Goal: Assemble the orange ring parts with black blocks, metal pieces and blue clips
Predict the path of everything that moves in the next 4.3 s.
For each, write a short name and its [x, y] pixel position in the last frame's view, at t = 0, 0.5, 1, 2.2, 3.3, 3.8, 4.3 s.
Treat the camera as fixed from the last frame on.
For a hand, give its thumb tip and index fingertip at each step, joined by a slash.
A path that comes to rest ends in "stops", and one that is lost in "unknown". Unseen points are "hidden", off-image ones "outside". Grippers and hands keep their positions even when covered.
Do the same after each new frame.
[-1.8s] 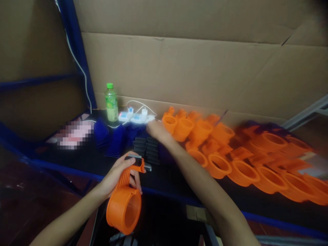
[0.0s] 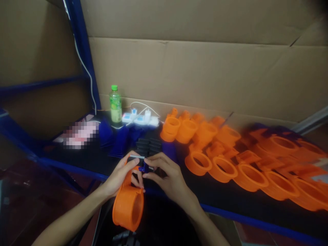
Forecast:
orange ring part: [128, 202] [129, 205] [133, 209] [146, 208] [148, 194] [151, 197] [148, 206]
small blue clip: [144, 167] [144, 170] [143, 167] [136, 173] [128, 161] [127, 160] [125, 176]
curved blue cover: hidden hidden hidden [169, 153] [163, 147] [150, 163] [158, 198]
left hand: [139, 158]/[141, 159] [142, 163]/[142, 161] [139, 163]/[142, 159] [139, 165]/[149, 159] [130, 153]/[139, 145] [131, 155]/[138, 147] [138, 179]/[138, 149]
right hand: [146, 173]/[145, 162] [147, 175]/[145, 164] [145, 172]/[141, 161] [176, 155]/[179, 157] [178, 153]/[175, 144] [165, 173]/[158, 170] [162, 182]/[156, 168]

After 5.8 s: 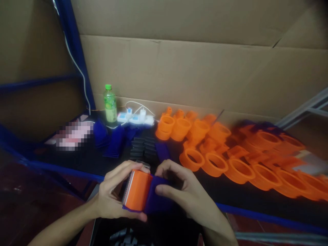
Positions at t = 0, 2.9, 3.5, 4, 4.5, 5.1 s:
orange ring part: [219, 131] hidden [131, 181] [131, 183] [133, 190] [132, 194]
left hand: [144, 216]/[141, 163] [137, 164]/[141, 159] [121, 152]/[135, 153] [127, 152]/[138, 156] [134, 157]/[141, 154] [138, 158]/[144, 161]

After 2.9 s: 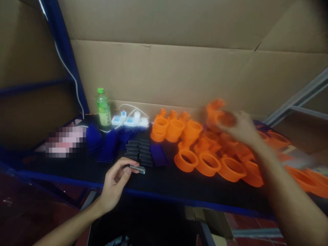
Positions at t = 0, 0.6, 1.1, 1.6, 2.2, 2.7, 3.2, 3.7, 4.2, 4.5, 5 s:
orange ring part: hidden [123, 186] [124, 188] [126, 194] [125, 199] [124, 201] [124, 208] [121, 206] [125, 203] [130, 198] [127, 202]
metal blade: hidden hidden hidden [151, 159] [152, 162] [151, 162] [142, 165] [138, 160] [137, 159] [132, 154] [129, 155]
black block: hidden hidden hidden hidden hidden hidden hidden hidden [139, 139] [147, 141] [129, 160]
left hand: [131, 167]/[135, 161] [114, 156]/[128, 155] [120, 155]/[132, 158] [128, 160]/[135, 156] [131, 161]/[138, 164] [134, 162]/[141, 166] [138, 169]/[145, 170] [134, 165]/[140, 162] [134, 164]/[138, 163] [132, 160]/[135, 158] [133, 161]/[136, 157]

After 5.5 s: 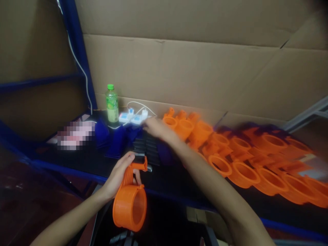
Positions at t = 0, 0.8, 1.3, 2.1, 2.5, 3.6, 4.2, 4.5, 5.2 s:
orange ring part: [130, 200] [134, 194] [135, 197] [137, 199] [134, 204] [130, 207] [139, 195] [140, 189] [138, 191]
small blue clip: hidden [146, 144] [140, 159] [141, 163] [140, 165] [131, 164] [126, 158] [123, 157] [123, 161]
curved blue cover: [165, 153] [165, 153] [165, 153] [165, 153] [165, 153] [164, 151] [159, 155] [150, 154] [147, 162]
left hand: [135, 154]/[139, 157] [132, 151]/[134, 156] [134, 153]/[132, 155] [138, 162]/[135, 157] [134, 161]/[136, 157] [133, 160]/[145, 161] [128, 156]/[139, 150] [126, 155]/[134, 147] [128, 158]/[129, 145]
right hand: [145, 128]/[142, 126] [151, 143]/[150, 144] [145, 165]/[142, 156] [148, 169]/[143, 156] [144, 173]/[140, 156] [166, 167]/[162, 158] [176, 154]/[175, 151] [164, 155]/[166, 143] [144, 175]/[150, 145]

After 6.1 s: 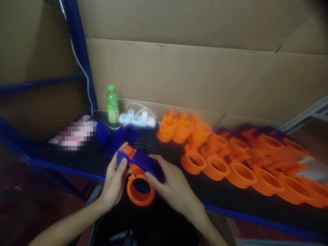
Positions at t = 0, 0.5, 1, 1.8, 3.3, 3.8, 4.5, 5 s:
orange ring part: [140, 183] [142, 184] [143, 189] [139, 185] hidden hidden hidden hidden
orange ring part: [218, 145] [218, 145] [218, 145] [218, 145] [218, 145] [218, 145] [182, 161] [158, 172]
small blue clip: [122, 159] [124, 158] [127, 173] [130, 194] hidden hidden hidden hidden
curved blue cover: [147, 165] [147, 165] [151, 179] [154, 192] hidden hidden hidden hidden
left hand: [127, 156]/[125, 143] [130, 157]/[127, 143] [136, 173]/[131, 147] [138, 198]/[137, 157] [139, 162]/[142, 158] [140, 164]/[142, 159] [139, 164]/[143, 161] [134, 168]/[138, 149]
right hand: [147, 172]/[147, 157] [147, 171]/[147, 156] [148, 168]/[146, 163] [150, 170]/[148, 167] unknown

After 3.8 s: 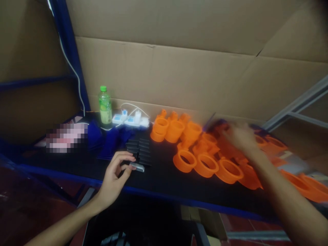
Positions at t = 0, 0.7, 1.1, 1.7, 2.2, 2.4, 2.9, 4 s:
orange ring part: [207, 143] [172, 160] [148, 171] [122, 186] [123, 187] [124, 189] [125, 198] [126, 201]
metal blade: hidden hidden hidden hidden hidden [146, 165] [151, 158] [150, 160]
left hand: [131, 164]/[134, 159] [131, 164]/[135, 161] [125, 169]/[130, 149] [118, 154]/[131, 163] [123, 155]/[128, 156] [126, 157]/[130, 156] [130, 165]/[137, 161] [132, 167]/[137, 163]

